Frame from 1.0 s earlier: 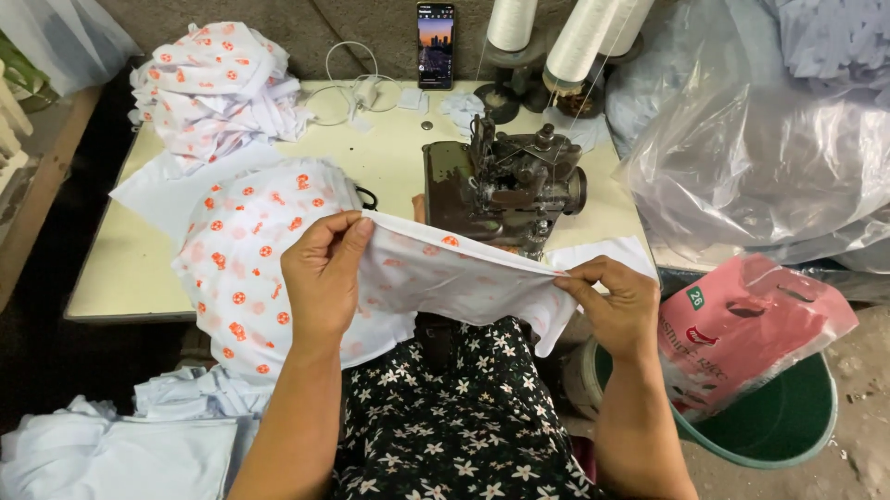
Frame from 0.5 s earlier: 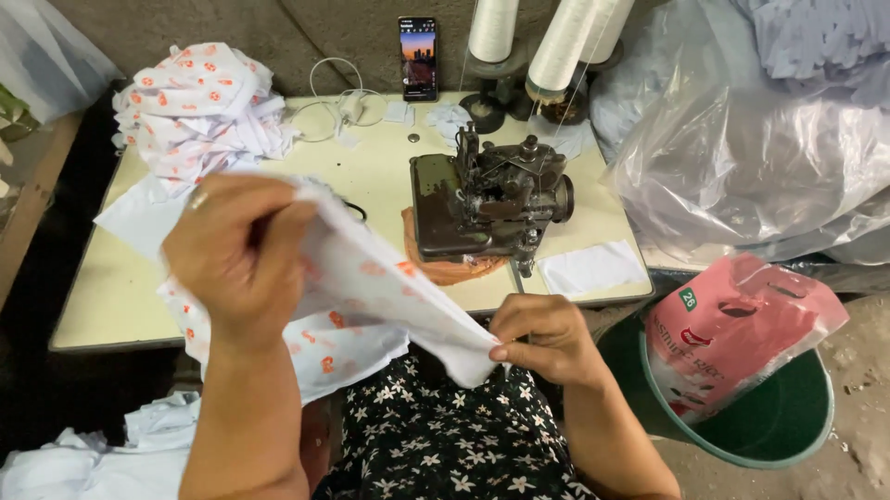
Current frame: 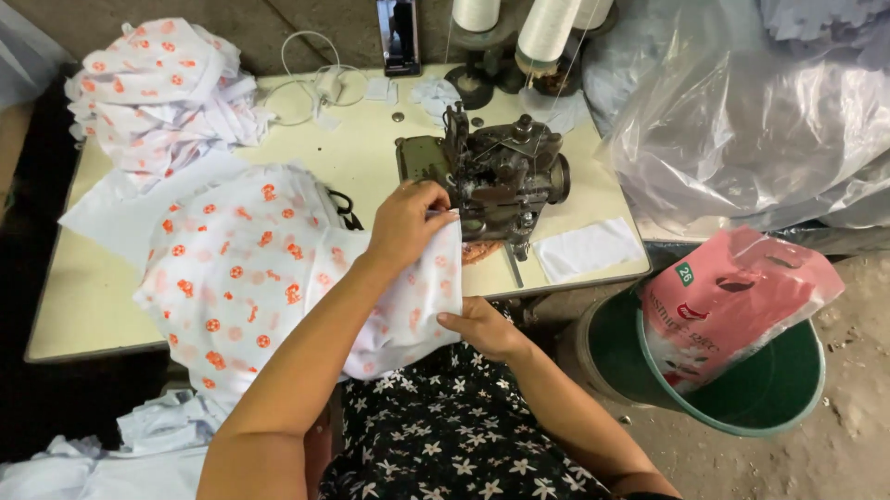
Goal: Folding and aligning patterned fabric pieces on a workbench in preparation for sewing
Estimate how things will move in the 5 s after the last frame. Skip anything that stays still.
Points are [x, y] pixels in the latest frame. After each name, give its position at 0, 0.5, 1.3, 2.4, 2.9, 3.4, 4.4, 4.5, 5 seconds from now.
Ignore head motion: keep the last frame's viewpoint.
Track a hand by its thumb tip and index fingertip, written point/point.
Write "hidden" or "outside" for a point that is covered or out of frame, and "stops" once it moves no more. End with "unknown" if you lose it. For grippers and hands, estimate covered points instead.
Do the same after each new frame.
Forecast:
white fabric piece with orange print: [414, 299] [388, 282] [394, 280] [426, 244] [380, 223] [445, 290] [466, 387] [471, 385] [378, 324]
left hand: [458, 215]/[447, 206] [477, 247]/[465, 216] [451, 208]/[446, 186] [410, 119]/[404, 130] [325, 145]/[319, 156] [374, 297]/[365, 286] [405, 315]/[377, 269] [391, 317]/[370, 274] [408, 257]/[421, 244]
right hand: [432, 316]/[420, 318] [450, 330]/[438, 327] [459, 309]/[451, 308] [459, 301]/[450, 300] [403, 254]/[393, 250] [507, 257]/[486, 253] [436, 313]/[429, 306] [458, 297]/[456, 296] [464, 392]/[453, 363]

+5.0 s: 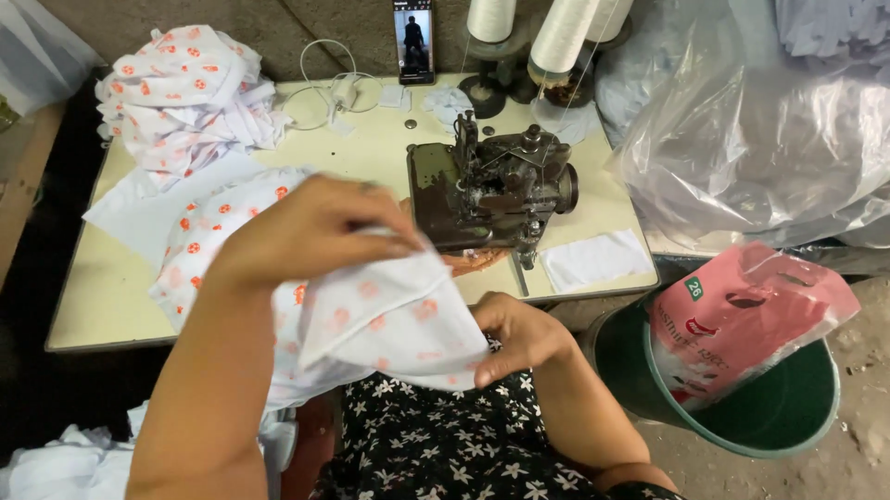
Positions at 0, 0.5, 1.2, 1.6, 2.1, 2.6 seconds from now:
white fabric piece with orange print: [387, 319] [381, 281] [381, 259] stops
left hand: [417, 255]/[430, 242] [461, 249]/[464, 240] [474, 247]/[477, 238] [475, 252]/[481, 237] [472, 236]/[475, 219] [475, 247]/[477, 228]
right hand: [469, 390]/[459, 362] [469, 260]/[466, 253] [453, 284]/[451, 271] [449, 294]/[444, 279] [452, 293]/[445, 279] [459, 290]/[447, 279]

